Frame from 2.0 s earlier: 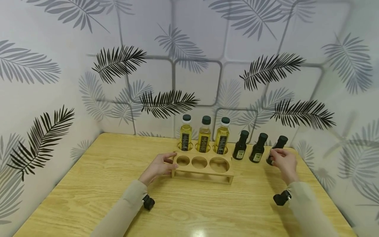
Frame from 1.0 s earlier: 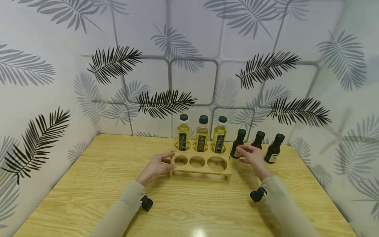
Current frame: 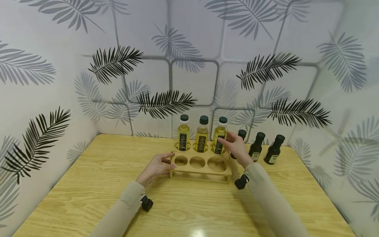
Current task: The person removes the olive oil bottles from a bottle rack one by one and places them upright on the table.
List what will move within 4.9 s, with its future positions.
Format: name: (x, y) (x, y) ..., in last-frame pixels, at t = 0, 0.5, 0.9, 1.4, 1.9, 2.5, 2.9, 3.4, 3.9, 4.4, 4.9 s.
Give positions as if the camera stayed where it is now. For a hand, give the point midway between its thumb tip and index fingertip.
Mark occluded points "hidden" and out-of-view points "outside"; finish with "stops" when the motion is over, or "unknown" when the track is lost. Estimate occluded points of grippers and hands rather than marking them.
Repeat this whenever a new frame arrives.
yellow olive oil bottle: (220, 137) (220, 137) (221, 137) (224, 128) (229, 130) (238, 136) (242, 138) (245, 143) (244, 149) (244, 151) (243, 152)
right hand: (221, 133) (221, 130) (222, 130) (226, 122) (230, 122) (238, 126) (243, 129) (247, 134) (246, 140) stops

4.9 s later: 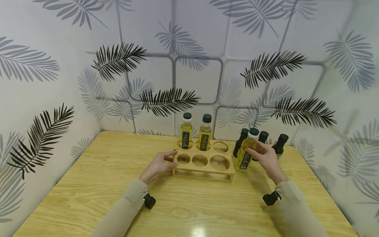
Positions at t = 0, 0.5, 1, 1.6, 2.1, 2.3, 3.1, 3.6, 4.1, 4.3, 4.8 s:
right hand: (248, 142) (249, 140) (250, 143) (223, 147) (211, 141) (210, 139) (208, 133) (207, 130) (208, 130) (209, 128) (211, 125)

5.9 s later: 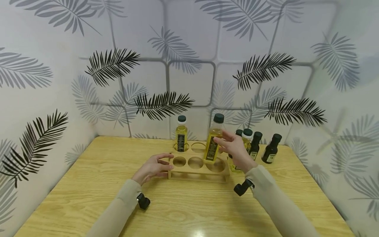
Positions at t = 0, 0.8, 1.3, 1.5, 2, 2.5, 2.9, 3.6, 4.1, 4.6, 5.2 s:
amber olive oil bottle: (214, 139) (229, 144) (234, 145) (235, 145) (240, 147) (248, 149) (254, 150) (259, 152) stops
right hand: (217, 132) (231, 136) (236, 135) (237, 136) (240, 139) (248, 140) (255, 142) (261, 143) stops

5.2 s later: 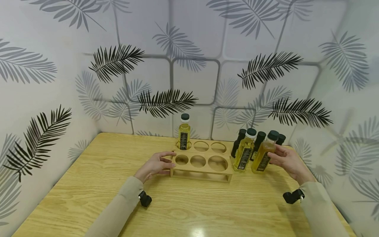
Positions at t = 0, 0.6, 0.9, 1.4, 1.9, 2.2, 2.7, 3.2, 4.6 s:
right hand: (265, 145) (264, 145) (267, 145) (269, 144) (267, 144) (258, 145) (243, 147) (228, 148) (202, 146)

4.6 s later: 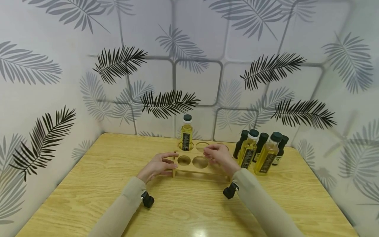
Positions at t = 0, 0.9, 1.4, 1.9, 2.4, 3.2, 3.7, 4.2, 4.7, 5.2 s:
yellow olive oil bottle: (187, 134) (187, 134) (187, 134) (187, 134) (187, 134) (194, 129) (201, 130) (206, 136) (214, 139) (224, 141)
right hand: (204, 147) (194, 135) (190, 130) (189, 129) (190, 129) (198, 122) (203, 123) (208, 127) (216, 130) (227, 133)

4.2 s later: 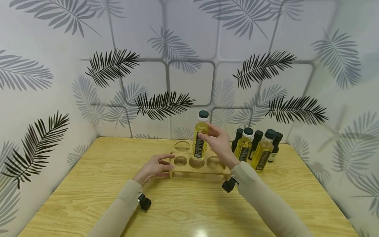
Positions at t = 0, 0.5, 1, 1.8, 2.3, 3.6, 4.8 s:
yellow olive oil bottle: (201, 136) (209, 139) (219, 141) (239, 142) (253, 144) (282, 147) (285, 152)
right hand: (203, 127) (211, 130) (222, 132) (241, 131) (254, 133) (280, 136) (284, 143)

